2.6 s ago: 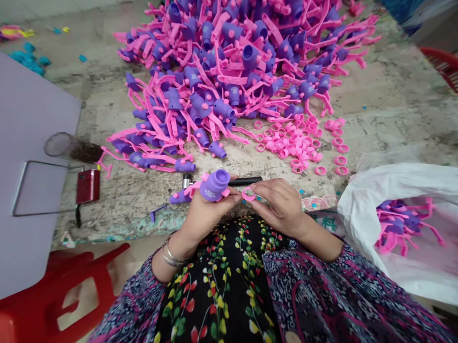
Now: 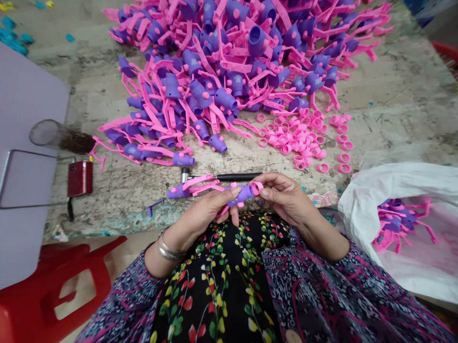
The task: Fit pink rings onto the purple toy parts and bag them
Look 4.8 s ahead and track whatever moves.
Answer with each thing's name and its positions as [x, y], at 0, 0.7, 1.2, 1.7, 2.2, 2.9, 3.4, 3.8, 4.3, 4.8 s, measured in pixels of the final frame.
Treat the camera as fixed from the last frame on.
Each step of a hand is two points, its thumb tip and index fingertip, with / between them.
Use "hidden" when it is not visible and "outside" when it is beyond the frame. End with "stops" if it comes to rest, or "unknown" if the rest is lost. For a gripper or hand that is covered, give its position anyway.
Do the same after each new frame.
small pink ring: [256, 189] [255, 189] [253, 189] [251, 188] [252, 196] [253, 199] [253, 204] [255, 201] stops
left hand: [240, 188]/[243, 214] [244, 186]/[242, 219] [243, 187]/[235, 217] [237, 186]/[230, 218] [233, 190]/[232, 216] [234, 192]/[230, 219] [236, 195]/[231, 221] [236, 194]/[232, 220] [237, 190]/[240, 213] [238, 191]/[240, 216]
right hand: [259, 193]/[257, 181] [255, 194]/[253, 182] [252, 194]/[252, 183] [248, 194]/[246, 181] [246, 204]/[243, 190] [249, 208]/[243, 189] [248, 210]/[239, 200] [249, 209]/[242, 196] [247, 203]/[243, 191] [251, 208]/[245, 191]

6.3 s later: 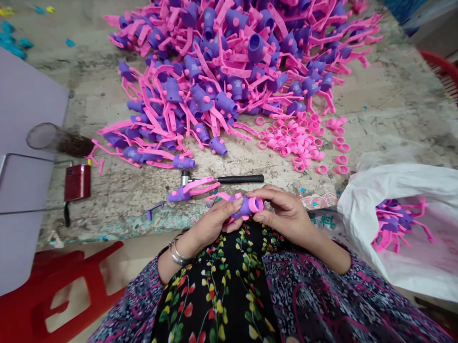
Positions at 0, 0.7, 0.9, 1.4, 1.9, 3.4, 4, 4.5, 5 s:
purple toy part with pink legs: [243, 207] [251, 212] [252, 212] [251, 217] [248, 211] [252, 226] [211, 219] [184, 205] [194, 175]
small pink ring: [256, 205] [266, 214] [266, 213] [262, 219] [258, 212] hidden [220, 217] [186, 196] [197, 165]
small hammer with black handle: [222, 179] [222, 179] [222, 179] [222, 179] [222, 179] [222, 179] [222, 179] [230, 180] [250, 178]
right hand: [257, 214]/[246, 196] [259, 165]/[231, 186] [256, 170]/[234, 186] [245, 183]/[235, 180] [261, 167]/[232, 182] [253, 184]/[246, 183] [233, 185]/[235, 182] [239, 183]/[241, 177] [260, 194]/[257, 183]

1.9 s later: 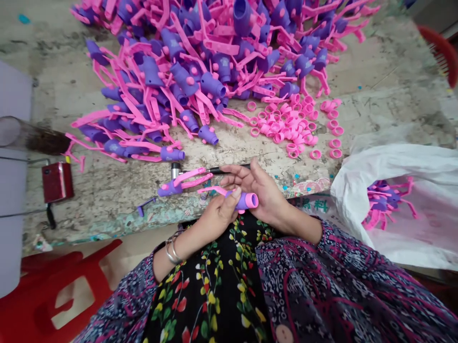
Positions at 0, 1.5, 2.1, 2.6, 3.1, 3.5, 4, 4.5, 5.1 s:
purple toy part with pink legs: [242, 200] [246, 214] [203, 211] [172, 197] [181, 166] [192, 151] [197, 145] [202, 144] [198, 144]
small pink ring: [252, 200] hidden [212, 208] [174, 188] [184, 154] [198, 143] [202, 137] [207, 138] [203, 137]
small hammer with black handle: [216, 171] [216, 171] [216, 171] [222, 170] [243, 167] [250, 157] [241, 161] [270, 146] [251, 168]
left hand: [240, 190]/[236, 212] [242, 206]/[251, 203] [187, 191]/[206, 222] [153, 180]/[188, 204] [164, 152]/[192, 177] [176, 139]/[193, 162] [182, 136]/[196, 156] [187, 136]/[200, 154] [185, 132]/[198, 154]
right hand: [253, 154]/[224, 171] [247, 173]/[239, 173] [225, 174]/[227, 171] [232, 172]/[234, 166] [253, 182]/[250, 171] [263, 183]/[257, 164] [262, 183]/[258, 164] [271, 181]/[266, 160] [266, 189]/[253, 180]

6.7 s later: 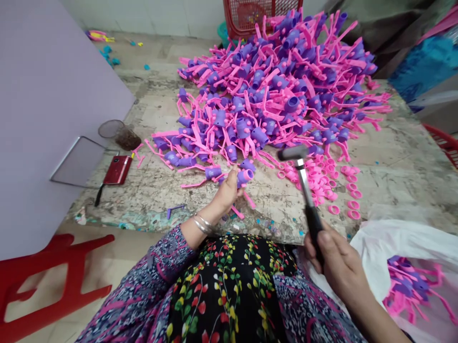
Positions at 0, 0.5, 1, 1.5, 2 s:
purple toy part with pink legs: [243, 178] [245, 181] [244, 176] [247, 184] [246, 207]
small pink ring: [248, 174] [250, 178] [250, 173] [252, 179] [244, 208]
small hammer with black handle: [308, 202] [282, 210] [302, 208] [285, 205] [274, 203]
left hand: [238, 165]/[240, 182] [239, 166]/[242, 183] [240, 167]/[242, 183] [241, 167]/[250, 192] [250, 183]/[259, 226]
right hand: [309, 231]/[292, 219] [304, 232]/[287, 221] [309, 234]/[293, 227] [295, 223]/[291, 212] [282, 220]/[277, 209]

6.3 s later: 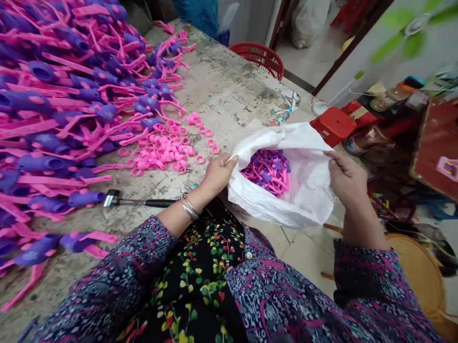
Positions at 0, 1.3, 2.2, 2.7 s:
purple toy part with pink legs: hidden hidden [57, 251] [52, 243]
left hand: [236, 157]/[233, 167] [191, 218]/[192, 218] [51, 270]/[60, 264] [57, 244]/[68, 241]
right hand: [329, 162]/[321, 154] [265, 219]/[251, 205] [84, 252]/[99, 250] [118, 200]/[125, 202]

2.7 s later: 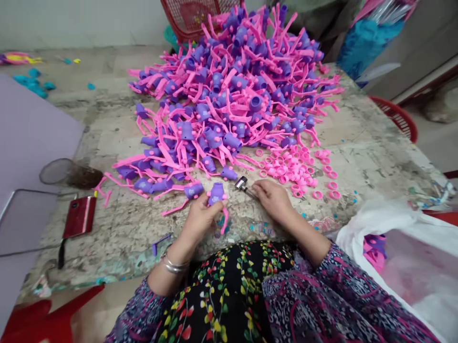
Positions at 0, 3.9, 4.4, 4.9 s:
white plastic sack: [401, 259] hidden hidden [443, 272]
purple toy part with pink legs: [216, 194] hidden hidden [266, 232]

